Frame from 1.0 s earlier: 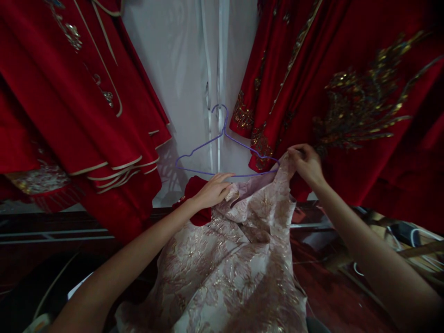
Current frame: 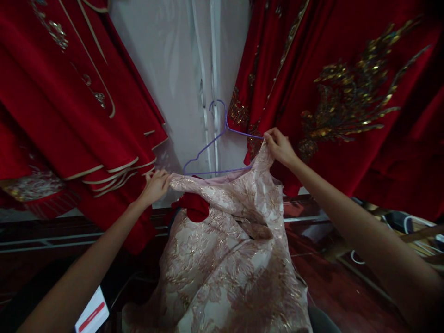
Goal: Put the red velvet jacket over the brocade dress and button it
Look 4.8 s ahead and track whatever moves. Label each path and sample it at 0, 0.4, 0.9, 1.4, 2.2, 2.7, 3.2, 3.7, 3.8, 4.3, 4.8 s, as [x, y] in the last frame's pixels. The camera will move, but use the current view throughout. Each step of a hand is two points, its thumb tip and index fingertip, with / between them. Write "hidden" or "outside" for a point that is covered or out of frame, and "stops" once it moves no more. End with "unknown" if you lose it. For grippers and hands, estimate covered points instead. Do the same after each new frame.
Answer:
red velvet jacket: [195, 205] [195, 205] [195, 205] [195, 205] [196, 201] [192, 191] [206, 181] [201, 180] [201, 178] [207, 170] [211, 173]
left hand: [171, 178]/[173, 180] [174, 173]/[174, 177] [173, 177]/[170, 182] [191, 162]/[194, 166] [188, 197]/[188, 197] [196, 151]/[195, 154] [207, 139]/[205, 146] [204, 139]/[203, 143] [204, 140]/[203, 143] [200, 141]/[200, 140] [205, 142]/[204, 145]
right hand: [265, 135]/[264, 138] [265, 134]/[265, 139] [265, 135]/[266, 139] [265, 137]/[266, 141] [262, 139]/[264, 143] [263, 142]/[270, 145] [246, 153]/[249, 153] [225, 163]/[225, 163] [225, 164]/[226, 167] [261, 141]/[257, 137] [282, 136]/[280, 133]

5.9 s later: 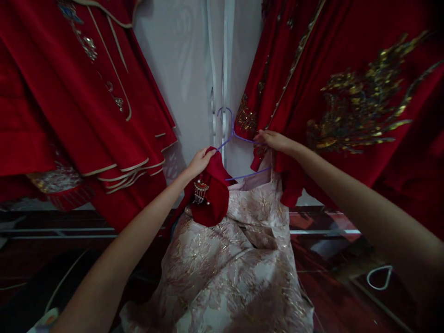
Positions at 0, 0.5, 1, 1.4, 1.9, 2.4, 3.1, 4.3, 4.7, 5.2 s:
red velvet jacket: [212, 188] [209, 183] [211, 177] [217, 173] [219, 176] [233, 173] [228, 173] [232, 178] stops
left hand: [215, 151]/[215, 155] [212, 145]/[214, 148] [209, 145]/[212, 147] [209, 145]/[212, 150] [209, 149]/[212, 154] [203, 153]/[205, 157] [204, 160]/[203, 155] [227, 188]/[228, 185] [231, 189]/[231, 185] [233, 187]/[233, 187]
right hand: [260, 134]/[257, 140] [239, 160]/[241, 160] [234, 174]/[231, 176] [254, 151]/[250, 145] [325, 152]/[317, 150] [289, 164]/[286, 171] [251, 182]/[250, 168] [233, 184]/[236, 182] [235, 186]/[235, 180] [236, 188]/[235, 175]

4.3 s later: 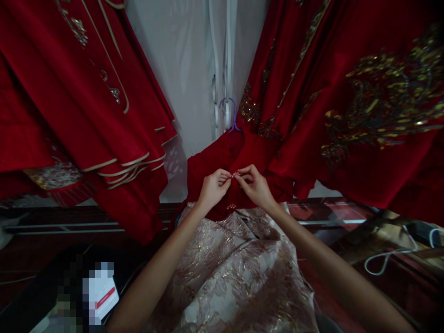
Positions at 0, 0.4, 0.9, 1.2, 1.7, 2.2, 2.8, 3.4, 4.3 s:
left hand: [231, 181]/[231, 178] [235, 182]/[235, 178] [237, 180]/[237, 180] [233, 186]/[237, 180] [274, 224]/[273, 212] [278, 233]/[276, 253] [216, 191]/[210, 188] [215, 192]/[212, 189] [213, 197]/[212, 190]
right hand: [238, 177]/[240, 174] [239, 179]/[239, 172] [241, 181]/[239, 167] [244, 205]/[243, 181] [246, 182]/[242, 173] [252, 187]/[250, 175] [239, 198]/[238, 183] [225, 192]/[224, 189] [231, 190]/[226, 184]

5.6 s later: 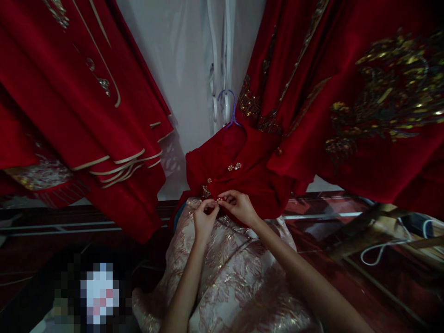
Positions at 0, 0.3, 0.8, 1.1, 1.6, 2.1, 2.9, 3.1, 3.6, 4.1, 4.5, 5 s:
red velvet jacket: [234, 172] [234, 171] [234, 172] [235, 172] [235, 172] [235, 171] [235, 171] [236, 170] [236, 173] [241, 175] [243, 177] [241, 182]
left hand: [217, 205]/[216, 202] [217, 205]/[215, 201] [218, 206]/[217, 203] [216, 207]/[214, 201] [221, 208]/[220, 205] [220, 209]/[221, 206] [221, 209]/[220, 208] [219, 200]/[219, 196] [218, 186]/[220, 184] [234, 172]/[233, 170] [243, 170]/[242, 169] [229, 171]/[223, 177]
right hand: [221, 201]/[219, 197] [221, 202]/[219, 199] [222, 201]/[219, 198] [229, 199]/[225, 196] [230, 205]/[229, 199] [227, 206]/[227, 203] [225, 208]/[225, 206] [233, 213]/[231, 211] [238, 219]/[236, 217] [252, 230]/[248, 226] [262, 233]/[255, 228] [230, 155]/[236, 149]

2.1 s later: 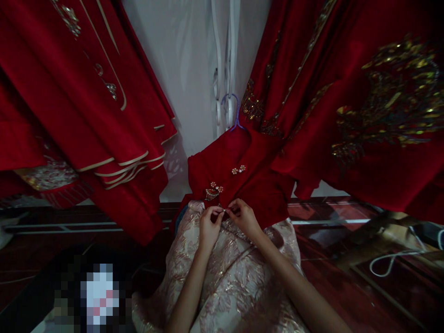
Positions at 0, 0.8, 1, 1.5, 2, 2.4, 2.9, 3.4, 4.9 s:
pale pink brocade dress: [236, 265] [236, 265] [236, 265] [236, 265] [236, 265] [236, 265] [236, 265] [239, 255] [238, 255]
red velvet jacket: [237, 175] [238, 175] [239, 174] [241, 177] [249, 179] [253, 183] [248, 188] [244, 159] [206, 202]
left hand: [222, 213]/[223, 210] [223, 213]/[222, 212] [221, 204]/[221, 200] [221, 190]/[222, 188] [237, 176]/[236, 173] [246, 174]/[245, 173] [232, 175]/[226, 181] unknown
right hand: [229, 210]/[229, 207] [227, 212]/[227, 210] [235, 217]/[234, 215] [241, 224]/[238, 222] [255, 236]/[251, 232] [265, 239]/[258, 234] [233, 158]/[239, 153] [270, 138]/[281, 140] [289, 168]/[285, 168]

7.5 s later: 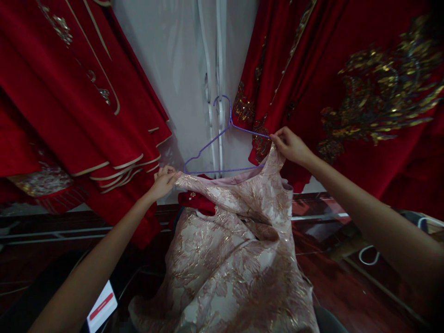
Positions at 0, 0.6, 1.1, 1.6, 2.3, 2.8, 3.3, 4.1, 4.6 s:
red velvet jacket: [197, 202] [197, 202] [201, 199] [199, 185] [210, 177] [211, 172] [212, 169] [226, 168] [231, 166]
left hand: [180, 175]/[181, 176] [196, 158]/[199, 161] [197, 195]/[199, 193] [193, 143]/[194, 150] [202, 144]/[202, 151] unknown
right hand: [270, 137]/[274, 138] [270, 137]/[277, 141] [268, 137]/[276, 141] [269, 140]/[279, 144] [240, 164]/[245, 167] [236, 165]/[233, 170] [243, 155]/[240, 147] [321, 151]/[306, 144] [259, 156]/[259, 152]

